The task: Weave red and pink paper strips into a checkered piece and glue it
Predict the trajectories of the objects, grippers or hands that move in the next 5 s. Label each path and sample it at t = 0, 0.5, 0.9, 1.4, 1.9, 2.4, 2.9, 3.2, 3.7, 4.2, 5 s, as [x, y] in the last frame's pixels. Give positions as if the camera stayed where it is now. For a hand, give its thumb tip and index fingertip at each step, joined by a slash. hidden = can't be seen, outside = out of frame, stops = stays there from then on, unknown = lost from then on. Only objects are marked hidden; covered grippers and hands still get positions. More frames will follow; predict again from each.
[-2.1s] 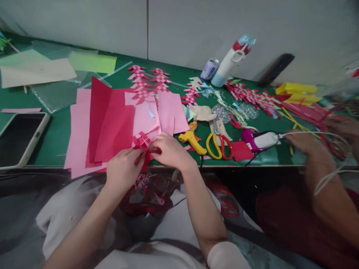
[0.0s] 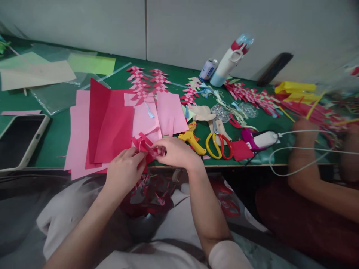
left hand: [144, 158]/[145, 156] [144, 161]/[146, 157] [143, 162]/[145, 159] [139, 161]/[143, 159] [125, 162]/[133, 161] [137, 159]/[145, 153] [134, 160]/[145, 155] [136, 159]/[145, 154] [136, 156]/[146, 152] [142, 157]/[151, 153] [141, 156]/[151, 152]
right hand: [157, 154]/[152, 151] [154, 147]/[153, 146] [157, 144]/[153, 141] [157, 144]/[155, 143] [156, 142]/[154, 141] [159, 141]/[156, 139] [157, 142]/[157, 135] [159, 144]/[158, 137] [158, 139]/[155, 133] stops

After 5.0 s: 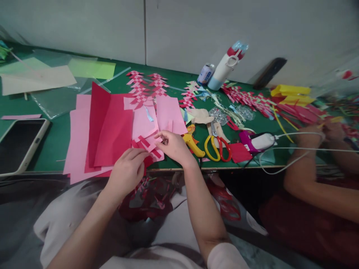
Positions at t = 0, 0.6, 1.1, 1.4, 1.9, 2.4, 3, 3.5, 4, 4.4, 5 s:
pink paper strip: [153, 146] [153, 144] [154, 144] [154, 144] [155, 147] [154, 147] [154, 142] [151, 137] [153, 138] [151, 149] [154, 151]
left hand: [141, 160]/[150, 155] [145, 158]/[150, 148] [147, 153]/[146, 153] [150, 152]/[146, 153] [147, 148]/[144, 152] [146, 149]/[144, 152] [147, 150]/[145, 152] [151, 154]/[151, 147] [151, 156]/[152, 148] [145, 155]/[147, 150] [131, 155]/[134, 151]
right hand: [156, 143]/[154, 139] [162, 142]/[151, 131] [157, 144]/[150, 140] [154, 144]/[147, 141] [156, 147]/[157, 145] [152, 150]/[155, 150] [152, 142]/[157, 151] [153, 136]/[158, 146] [152, 138]/[155, 146] [152, 146]/[160, 155] [161, 148]/[162, 152]

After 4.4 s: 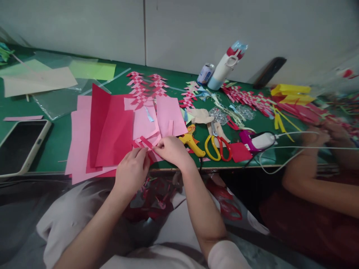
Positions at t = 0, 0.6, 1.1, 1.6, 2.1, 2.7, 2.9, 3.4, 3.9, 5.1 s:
left hand: [146, 156]/[148, 150] [132, 155]/[135, 151] [154, 172]/[160, 163] [157, 175]/[162, 163] [137, 160]/[137, 154] [136, 152]/[135, 148] [135, 151]/[133, 145] [155, 166]/[158, 155] [154, 167]/[158, 157] [130, 151]/[127, 145]
right hand: [153, 146]/[161, 155] [161, 148]/[162, 152] [155, 147]/[153, 144] [155, 142]/[155, 144] [153, 144]/[154, 147] [152, 140]/[152, 139] [154, 140]/[151, 136] [153, 142]/[151, 139] [150, 140]/[150, 139] [154, 146]/[154, 144]

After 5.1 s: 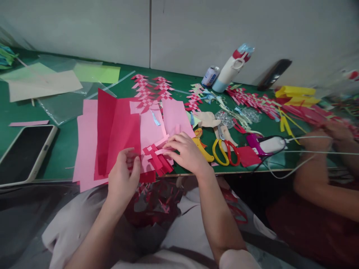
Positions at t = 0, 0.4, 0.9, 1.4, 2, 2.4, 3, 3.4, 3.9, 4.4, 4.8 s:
red and pink woven paper piece: [156, 158] [156, 160] [148, 161] [148, 162] [151, 163] [151, 164] [148, 163] stops
left hand: [138, 157]/[135, 150] [136, 155]/[139, 151] [156, 161]/[156, 165] [153, 164]/[154, 169] [156, 171]/[150, 183] [156, 169]/[155, 178] [152, 167]/[157, 171] [151, 165]/[151, 175] [154, 168]/[156, 171] [153, 167]/[157, 165] [153, 169]/[156, 170]
right hand: [163, 152]/[163, 149] [168, 153]/[167, 150] [160, 155]/[158, 153] [160, 154]/[158, 148] [162, 147]/[164, 152] [161, 147]/[163, 151] [159, 152]/[158, 143] [159, 158]/[158, 141] [159, 152]/[161, 140] [163, 146]/[166, 136] [160, 149]/[162, 141]

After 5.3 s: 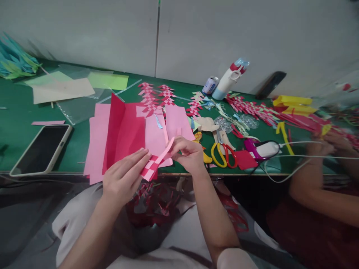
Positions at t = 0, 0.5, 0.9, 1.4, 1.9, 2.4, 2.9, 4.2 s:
red and pink woven paper piece: [150, 167] [150, 173] [148, 156] [147, 154] [147, 151] stops
pink paper strip: [179, 132] [179, 132] [179, 132] [179, 132] [180, 132] [181, 133] [180, 134] [140, 172]
left hand: [141, 169]/[152, 155] [138, 172]/[150, 156] [148, 156]/[149, 162] [134, 158]/[129, 171] [137, 158]/[136, 159] [147, 157]/[147, 158] [146, 158]/[147, 157] [134, 171]/[133, 170]
right hand: [167, 154]/[170, 156] [167, 157]/[173, 159] [164, 144]/[163, 141] [158, 143]/[156, 141] [164, 139]/[165, 135] [177, 134]/[183, 135] [177, 135]/[177, 136] [152, 176]/[149, 170]

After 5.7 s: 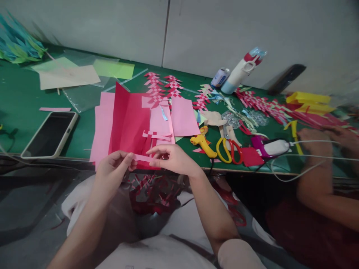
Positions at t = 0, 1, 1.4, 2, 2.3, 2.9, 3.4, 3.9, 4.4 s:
pink paper strip: [144, 158] [161, 152] [159, 153] [153, 158] [151, 161] [153, 167] [157, 167] stops
left hand: [133, 154]/[133, 161] [146, 160]/[147, 153] [141, 157]/[140, 156] [148, 159]/[146, 160] [148, 164]/[146, 161] [145, 166]/[144, 167] [146, 159]/[149, 155] [147, 158]/[149, 156] [146, 156]/[148, 154]
right hand: [150, 162]/[146, 155] [173, 151]/[170, 151] [171, 152]/[168, 151] [163, 156]/[161, 155] [161, 157]/[160, 157] [160, 165]/[162, 166] [164, 164]/[166, 166] stops

